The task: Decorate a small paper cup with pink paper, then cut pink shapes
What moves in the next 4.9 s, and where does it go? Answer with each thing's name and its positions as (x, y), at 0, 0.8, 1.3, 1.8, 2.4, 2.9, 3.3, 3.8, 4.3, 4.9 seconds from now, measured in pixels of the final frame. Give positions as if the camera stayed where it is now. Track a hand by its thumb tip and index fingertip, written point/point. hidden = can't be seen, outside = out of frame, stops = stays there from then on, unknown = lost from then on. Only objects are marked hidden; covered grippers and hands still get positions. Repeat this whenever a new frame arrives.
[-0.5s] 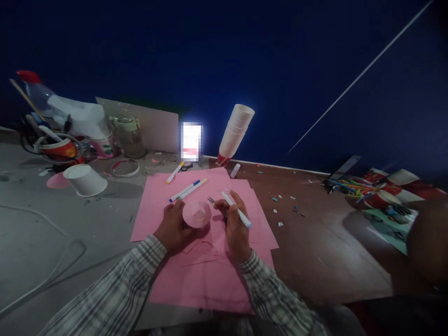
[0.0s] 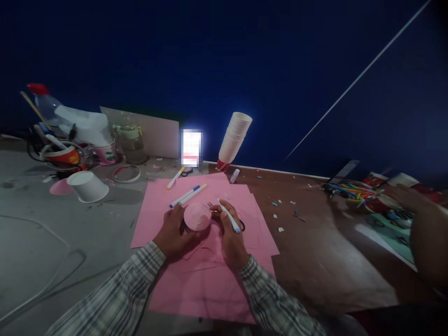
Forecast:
white marker with light blue ends: (229, 216) (226, 233) (226, 232) (225, 231) (228, 229) (231, 229) (230, 229) (231, 228) (227, 229) (238, 214)
right hand: (224, 211)/(220, 202) (219, 225)/(210, 226) (221, 223)/(212, 226) (220, 222)/(211, 225) (222, 221)/(213, 224) (225, 220)/(216, 224) (225, 220)/(216, 225) (226, 219)/(216, 224) (220, 222)/(212, 225) (236, 209)/(230, 199)

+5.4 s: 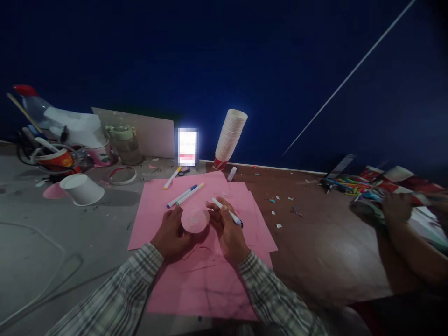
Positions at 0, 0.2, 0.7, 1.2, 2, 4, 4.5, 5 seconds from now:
small paper cup with pink paper top: (195, 219) (195, 218) (193, 221) (193, 219) (190, 219) (153, 162) (152, 155) (154, 156)
white marker with light blue ends: (227, 212) (227, 212) (227, 212) (242, 205) (235, 213) (236, 213) (236, 211) (240, 210)
left hand: (191, 228)/(191, 222) (189, 229)/(191, 218) (202, 229)/(195, 217) (197, 230)/(191, 221) (197, 227)/(192, 215) (163, 166)/(153, 165) (159, 166)/(146, 161) (177, 208)/(181, 209)
right hand: (223, 204)/(218, 198) (223, 205)/(218, 199) (218, 212)/(218, 202) (232, 203)/(230, 199) (225, 211)/(220, 206) (224, 210)/(219, 206) (226, 210)/(221, 207) (228, 208)/(223, 202)

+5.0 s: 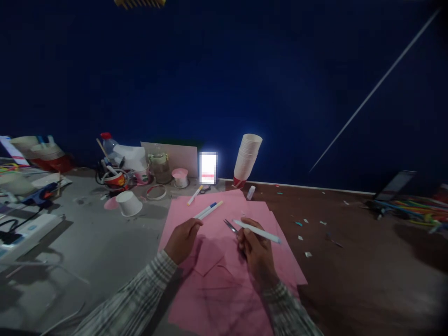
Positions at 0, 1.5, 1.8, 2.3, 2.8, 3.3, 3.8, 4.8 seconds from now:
white marker with light blue ends: (258, 231) (251, 238) (244, 248) (243, 239) (236, 240) (233, 241) (236, 240) (214, 219)
left hand: (198, 223)/(201, 225) (211, 237)/(211, 227) (213, 233)/(210, 227) (215, 239)/(218, 229) (217, 241)/(216, 241) (211, 245)/(217, 246) (212, 246)/(218, 245) (202, 236)/(208, 230)
right hand: (244, 227)/(241, 221) (241, 229)/(234, 223) (236, 239)/(226, 234) (235, 231)/(231, 236) (228, 232)/(227, 240) (228, 232)/(225, 242) (226, 232)/(223, 241) (210, 210)/(211, 218)

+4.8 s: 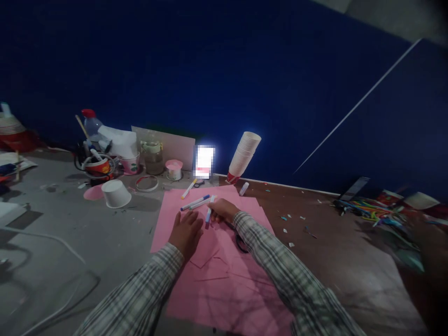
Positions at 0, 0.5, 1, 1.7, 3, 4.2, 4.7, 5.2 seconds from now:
white marker with light blue ends: (210, 213) (205, 201) (199, 192) stops
white marker with dark blue ends: (195, 203) (195, 203) (189, 196) stops
white marker with yellowish cap: (200, 203) (200, 203) (195, 194) stops
black-handled scissors: (239, 240) hidden hidden (236, 230) (250, 219) (247, 209) (250, 213) (250, 213)
left hand: (198, 229)/(203, 224) (198, 230)/(202, 223) (198, 230)/(202, 223) (198, 232)/(203, 224) (232, 285)/(229, 273) (227, 282)/(228, 274) stops
right hand: (206, 204)/(208, 212) (198, 196)/(200, 199) (194, 187)/(195, 187) (243, 242)/(238, 235) (250, 225)/(245, 211) (250, 204)/(245, 200) (249, 177)/(247, 180) (247, 180)/(245, 182)

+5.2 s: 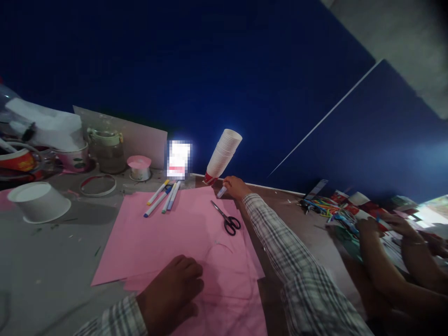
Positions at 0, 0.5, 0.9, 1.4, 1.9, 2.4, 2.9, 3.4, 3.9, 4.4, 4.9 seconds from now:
white paper cup: hidden hidden hidden hidden hidden (227, 141) (263, 104) (184, 251) (158, 223) (165, 228) (185, 245)
left hand: (199, 309)/(197, 299) (201, 307)/(198, 299) (201, 309)/(198, 299) (201, 308)/(197, 298) (199, 303)/(198, 298) (201, 307)/(199, 298) (193, 291)/(200, 285) (188, 260)/(178, 222) (166, 230)/(153, 205) (172, 235)/(162, 211) (190, 257)/(185, 226)
right hand: (225, 182)/(223, 184) (226, 182)/(223, 183) (225, 183)/(222, 183) (224, 184)/(221, 186) (237, 160)/(235, 158) (236, 140)/(232, 143) (276, 108)/(269, 121) (200, 250)/(191, 262) (189, 288)/(190, 256) (201, 280)/(196, 253) (226, 277)/(222, 250)

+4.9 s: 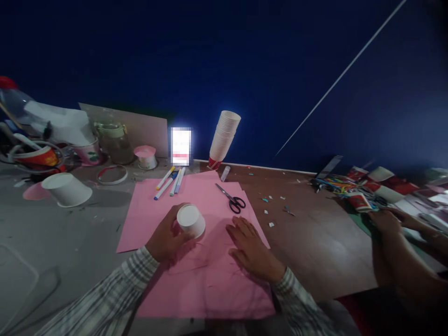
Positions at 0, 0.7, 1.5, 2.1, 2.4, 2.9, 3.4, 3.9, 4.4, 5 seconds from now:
white paper cup: (190, 221) (193, 228) (196, 231) (198, 233) (198, 232) (196, 228) (198, 230) (198, 229) (200, 230) (195, 224)
left hand: (195, 230)/(190, 205) (195, 239)/(195, 214) (196, 244)/(198, 217) (198, 245)/(200, 219) (199, 244)/(200, 218) (198, 240)/(199, 215) (198, 242)/(200, 216) (200, 242)/(200, 216) (196, 241)/(200, 217) (198, 238)/(187, 200)
right hand: (231, 249)/(227, 227) (212, 258)/(212, 234) (210, 257)/(212, 232) (208, 253)/(212, 230) (206, 248)/(212, 228) (207, 241)/(211, 225) (211, 237)/(211, 225) (216, 229)/(213, 222) (234, 216)/(231, 208) (194, 236)/(202, 204)

